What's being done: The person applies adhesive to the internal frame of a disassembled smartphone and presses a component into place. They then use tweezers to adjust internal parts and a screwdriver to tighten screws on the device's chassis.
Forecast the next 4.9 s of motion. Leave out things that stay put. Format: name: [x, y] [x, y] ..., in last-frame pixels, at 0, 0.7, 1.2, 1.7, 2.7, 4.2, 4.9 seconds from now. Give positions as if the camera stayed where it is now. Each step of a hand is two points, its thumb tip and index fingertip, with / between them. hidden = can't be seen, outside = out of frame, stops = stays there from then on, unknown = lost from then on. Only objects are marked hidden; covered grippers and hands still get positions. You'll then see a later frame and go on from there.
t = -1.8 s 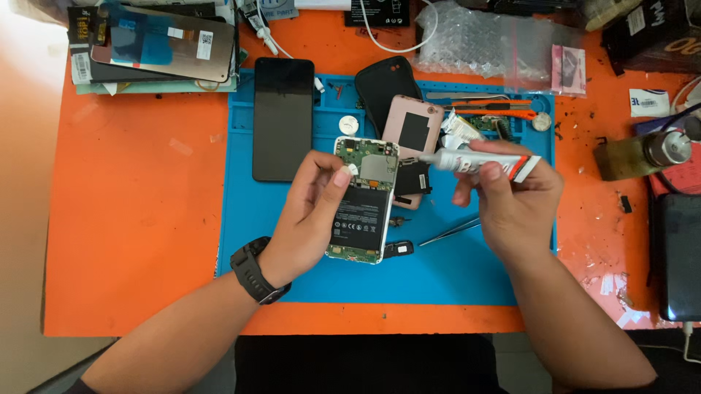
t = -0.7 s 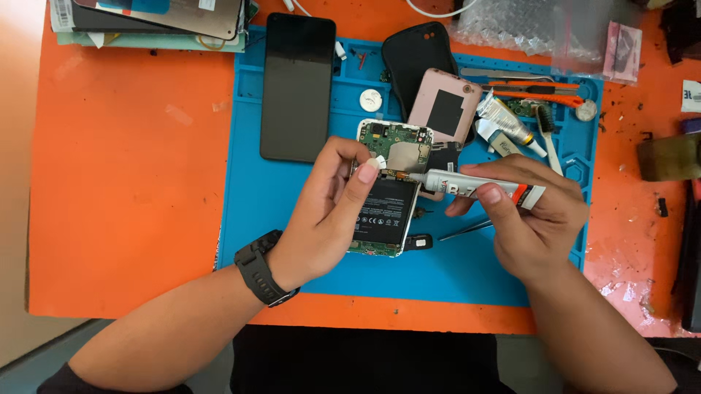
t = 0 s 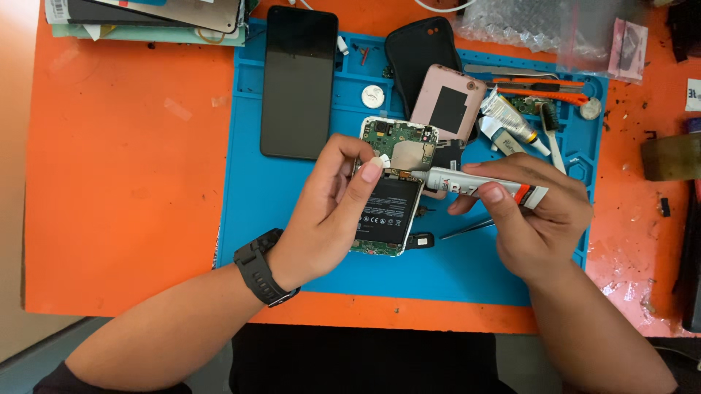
opened smartphone with exposed board and battery: [391, 188] [391, 188] [392, 188] [391, 187] [395, 190] [403, 202] [406, 214]
B-7000 glue tube: [484, 187] [484, 188] [484, 190] [487, 190] [501, 179] [505, 190] [507, 200]
small white glue cap: [383, 161] [384, 162] [384, 162] [382, 162] [385, 171] [399, 184] [408, 197]
left hand: [374, 167]/[381, 169] [373, 168]/[381, 170] [373, 168]/[381, 170] [374, 166]/[381, 171] [384, 181]/[387, 168] [399, 190]/[401, 184] [411, 207]/[410, 194]
right hand: [484, 183]/[468, 169] [485, 185]/[469, 172] [484, 187]/[470, 175] [489, 185]/[474, 177] [508, 184]/[500, 168] [508, 184]/[494, 173] [495, 193]/[490, 182]

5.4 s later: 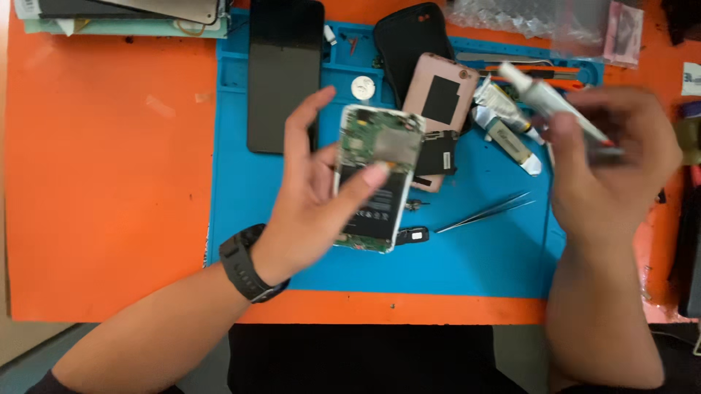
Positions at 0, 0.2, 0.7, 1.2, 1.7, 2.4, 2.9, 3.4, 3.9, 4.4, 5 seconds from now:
opened smartphone with exposed board and battery: [373, 181] [367, 175] [368, 177] [371, 179] [372, 179] [371, 179] [384, 191] [383, 194] [385, 195] [396, 203] [395, 203]
B-7000 glue tube: [561, 111] [541, 115] [530, 101] stops
small white glue cap: [513, 74] [497, 86] [499, 66] stops
tiny metal phone component: hidden [458, 185] hidden hidden hidden hidden [424, 183] [419, 191] [417, 199] [424, 202] [412, 189]
left hand: [380, 173]/[336, 91] [363, 158]/[353, 109] [358, 160]/[354, 117] [359, 160]/[356, 117] [360, 165]/[359, 118] [358, 161]/[357, 117] [400, 200]/[388, 140] [413, 199]/[414, 196] [406, 200]/[412, 196] [411, 213]/[417, 195] [390, 199]/[387, 136]
right hand: [552, 109]/[574, 96] [526, 114]/[538, 105] [462, 192]/[453, 183] [460, 191]/[459, 183] [460, 194]/[460, 186] [469, 202]/[458, 189] [433, 181]/[449, 163] [429, 192]/[444, 179] [415, 209]/[425, 194] [429, 216]/[431, 201] [419, 200]/[422, 188]

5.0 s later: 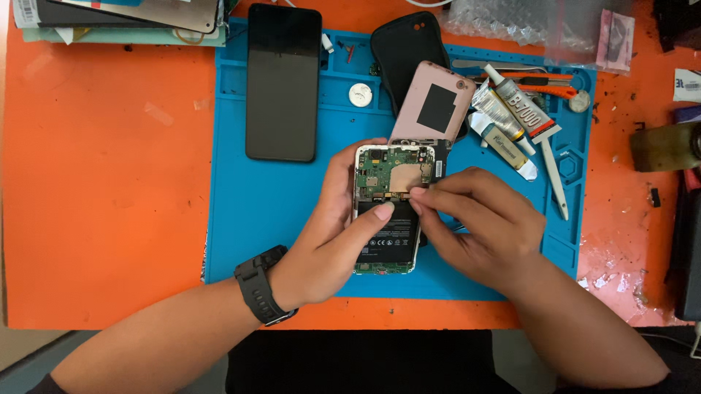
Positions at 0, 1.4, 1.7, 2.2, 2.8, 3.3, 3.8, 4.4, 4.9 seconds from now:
opened smartphone with exposed board and battery: [391, 209] [388, 210] [389, 209] [387, 209] [389, 210] [388, 211] [389, 211] [387, 207] [421, 158]
left hand: [386, 205]/[383, 142] [382, 215]/[372, 147] [383, 216]/[371, 147] [380, 220]/[368, 148] [380, 218]/[371, 150] [379, 214]/[372, 149] [379, 215]/[372, 150] [377, 212]/[368, 146] [363, 184]/[344, 145]
right hand: [416, 206]/[418, 193] [427, 210]/[408, 195] [428, 208]/[406, 192] [430, 214]/[408, 195] [429, 216]/[410, 197] [432, 219]/[413, 200] [433, 222]/[413, 201] [421, 225]/[430, 193] [487, 172]/[489, 138]

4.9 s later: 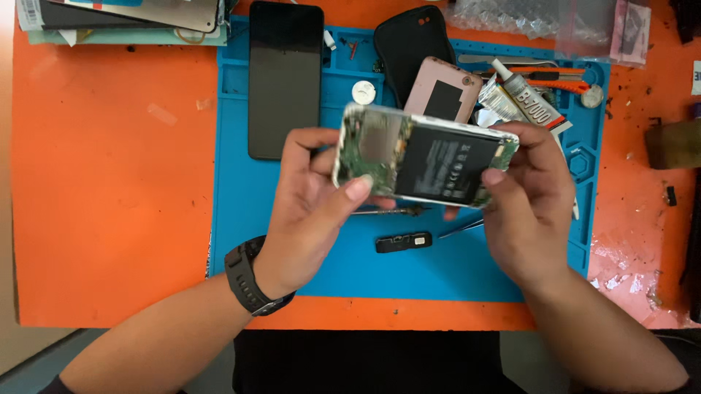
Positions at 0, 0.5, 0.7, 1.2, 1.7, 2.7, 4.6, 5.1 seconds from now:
opened smartphone with exposed board and battery: [422, 158] [425, 167] [426, 170] [421, 178] [421, 181] [421, 183] [365, 193] [382, 212]
metal tweezers: [466, 227] [466, 227] [466, 227] [466, 227] [466, 227] [466, 227] [624, 190] [511, 238]
left hand: [361, 185]/[343, 145] [363, 175]/[342, 152] [364, 178]/[342, 154] [372, 188]/[341, 156] [374, 188]/[340, 158] [375, 188]/[339, 158] [379, 198]/[367, 136] [391, 213]/[390, 163]
right hand: [490, 171]/[494, 135] [498, 181]/[506, 144] [497, 181]/[504, 144] [490, 198]/[508, 159] [494, 200]/[509, 162] [493, 204]/[508, 165] [596, 199]/[592, 179] [461, 224]/[468, 221]

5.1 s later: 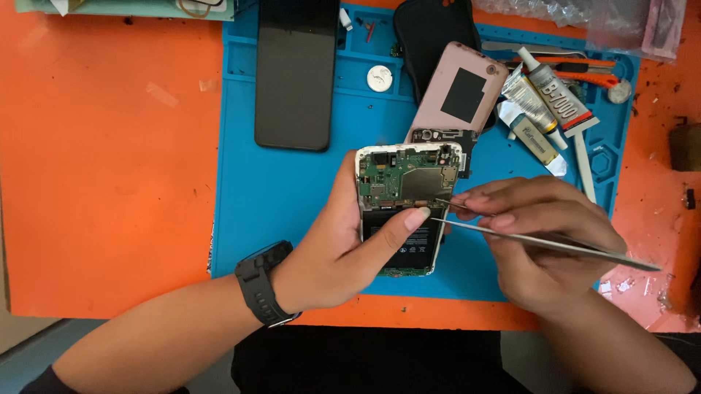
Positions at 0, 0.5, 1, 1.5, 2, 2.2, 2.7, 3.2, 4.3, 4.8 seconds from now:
metal tweezers: [548, 243] [544, 256] [542, 256] [543, 257] [532, 263] [529, 265] [531, 264] [524, 257] [517, 258] [522, 261]
left hand: [415, 211]/[413, 156] [424, 219]/[415, 162] [423, 220]/[413, 163] [424, 221]/[416, 161] [429, 237]/[412, 160] [429, 238]/[415, 162] [429, 236]/[417, 162] [426, 230]/[415, 155] stops
right hand: [486, 224]/[494, 221] [472, 232]/[484, 232] [469, 228]/[482, 230] [468, 231]/[481, 233] [463, 236]/[474, 241] [464, 241]/[471, 241] [462, 234]/[472, 244] [459, 230]/[470, 240] [450, 229]/[462, 235] [463, 234]/[470, 238]

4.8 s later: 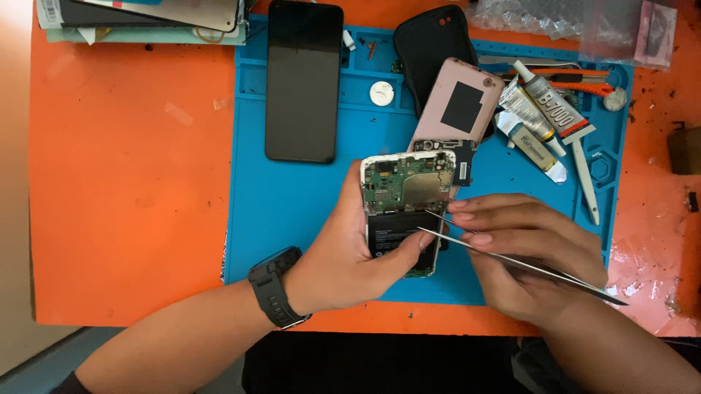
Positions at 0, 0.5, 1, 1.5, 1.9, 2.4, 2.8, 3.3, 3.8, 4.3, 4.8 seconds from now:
opened smartphone with exposed board and battery: [405, 212] [406, 213] [407, 214] [408, 214] [410, 212] [410, 212] [410, 212] [408, 212] [378, 157] [377, 148] [427, 151]
metal tweezers: [524, 265] [533, 248] [525, 234] [526, 236] [518, 251] [518, 255] [519, 255] [543, 258] [562, 136] [513, 200] [594, 231]
left hand: [427, 232]/[415, 162] [432, 232]/[416, 164] [431, 237]/[415, 169] [432, 236]/[415, 171] [433, 233]/[413, 171] [434, 234]/[414, 174] [434, 235]/[414, 175] [434, 234]/[413, 169] [380, 190]/[342, 110] [380, 182]/[337, 106] [394, 249]/[371, 136]
right hand: [464, 239]/[471, 243] [475, 235]/[493, 230] [468, 226]/[485, 221] [469, 229]/[489, 223] [458, 237]/[477, 233] [460, 236]/[478, 234] [459, 237]/[477, 234] [492, 239]/[506, 232] [550, 154]/[542, 145] [524, 214]/[526, 199] [479, 192]/[517, 138]

